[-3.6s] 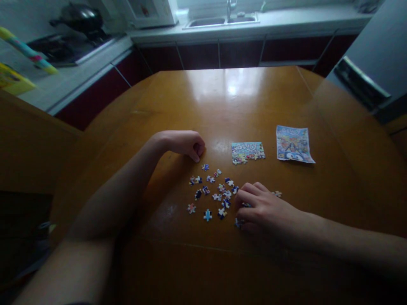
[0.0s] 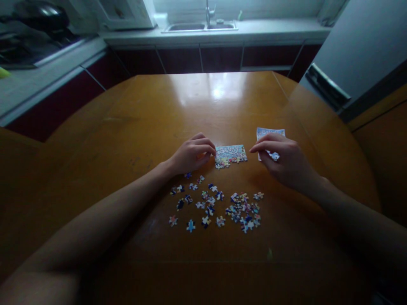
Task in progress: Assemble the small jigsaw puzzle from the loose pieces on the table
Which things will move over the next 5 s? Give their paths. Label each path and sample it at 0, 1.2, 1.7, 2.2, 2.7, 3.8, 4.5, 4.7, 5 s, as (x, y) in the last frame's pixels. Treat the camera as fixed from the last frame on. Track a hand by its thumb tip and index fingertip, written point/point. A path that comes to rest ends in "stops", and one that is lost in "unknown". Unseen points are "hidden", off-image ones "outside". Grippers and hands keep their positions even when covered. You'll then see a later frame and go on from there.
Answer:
right hand: (260, 152)/(251, 157) (259, 184)/(258, 190) (256, 194)/(258, 200) (254, 202)/(254, 208) (249, 207)/(250, 212) (243, 190)/(238, 196) (243, 205)/(236, 209) (242, 204)/(240, 208) (239, 198)/(239, 202)

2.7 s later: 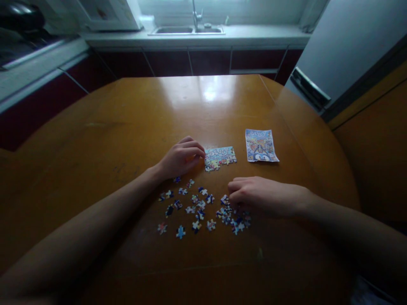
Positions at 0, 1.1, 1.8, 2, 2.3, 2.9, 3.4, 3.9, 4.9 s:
left hand: (202, 158)/(206, 160) (201, 158)/(206, 160) (201, 158)/(206, 160) (201, 158)/(206, 160) (201, 157)/(205, 159) (202, 153)/(206, 150) (204, 158)/(206, 156) (205, 160)/(210, 153) (205, 159)/(209, 156)
right hand: (239, 208)/(240, 214) (232, 192)/(228, 198) (233, 207)/(227, 211) (232, 206)/(230, 211) (229, 201)/(229, 204) (228, 190)/(226, 192) (233, 172)/(230, 167) (234, 173)/(234, 164) (233, 174)/(234, 167)

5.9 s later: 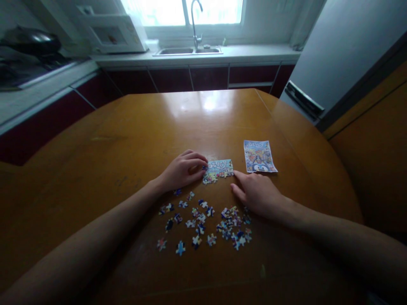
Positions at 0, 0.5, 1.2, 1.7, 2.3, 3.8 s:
right hand: (233, 185)/(234, 178) (233, 186)/(235, 179) (237, 181)/(233, 178) (242, 180)/(232, 177) (243, 181)/(234, 180) (239, 180)/(233, 180)

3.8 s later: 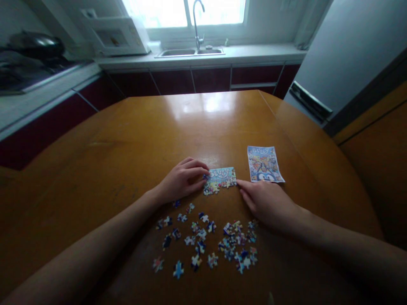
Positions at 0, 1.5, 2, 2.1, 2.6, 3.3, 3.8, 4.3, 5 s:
left hand: (206, 182)/(211, 177) (207, 196)/(217, 191) (207, 197)/(216, 191) (207, 197)/(216, 191) (206, 197)/(218, 190) (179, 153)/(188, 154) (177, 151)/(185, 153) (179, 153)/(186, 155) (182, 157)/(188, 156)
right hand: (243, 191)/(236, 189) (244, 185)/(238, 187) (243, 182)/(238, 184) (244, 182)/(238, 184) (244, 181)/(238, 181) (250, 175)/(245, 173) stops

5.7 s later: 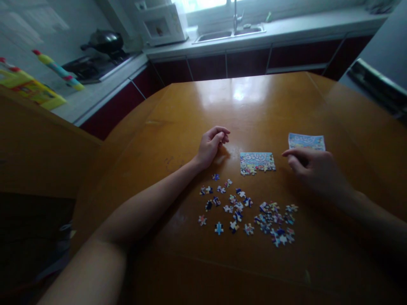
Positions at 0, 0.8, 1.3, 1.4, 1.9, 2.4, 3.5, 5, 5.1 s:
small multicolored jigsaw piece: (249, 229) (249, 229) (249, 230) (250, 229) (264, 180) (262, 183) (262, 176) (263, 167) (261, 167)
left hand: (224, 136)/(229, 135) (225, 136)/(229, 135) (225, 136)/(229, 135) (226, 136)/(230, 136) (258, 184)/(261, 175) (260, 183)/(264, 180) (259, 181)/(262, 174) (250, 168)/(248, 164) (248, 168)/(249, 166)
right hand: (290, 158)/(283, 157) (259, 221)/(251, 220) (254, 230)/(256, 239) (257, 227)/(256, 236) (267, 182)/(266, 177) (264, 183)/(265, 179) (265, 184)/(263, 177) (270, 167)/(267, 170) (267, 171)/(263, 173)

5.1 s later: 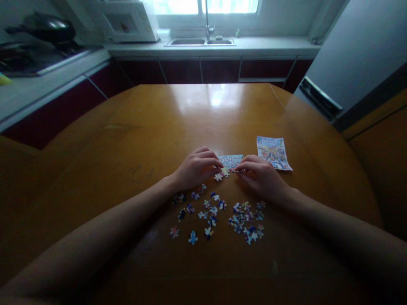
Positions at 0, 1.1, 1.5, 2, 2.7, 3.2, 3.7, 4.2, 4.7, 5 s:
small multicolored jigsaw piece: (233, 170) (232, 175) (230, 173) (230, 180) (229, 173) (229, 174) (229, 173) (232, 182) stops
left hand: (221, 172)/(222, 170) (230, 176)/(229, 167) (229, 178)/(231, 175) (228, 180)/(231, 180) (224, 178)/(227, 178) stops
right hand: (238, 174)/(235, 175) (232, 176)/(236, 175) (234, 177)/(233, 172) (237, 183)/(234, 180) (235, 174)/(232, 177) (234, 175)/(232, 179) (234, 175)/(231, 180) (235, 185)/(237, 186) (238, 182)/(231, 185) (237, 183)/(231, 182)

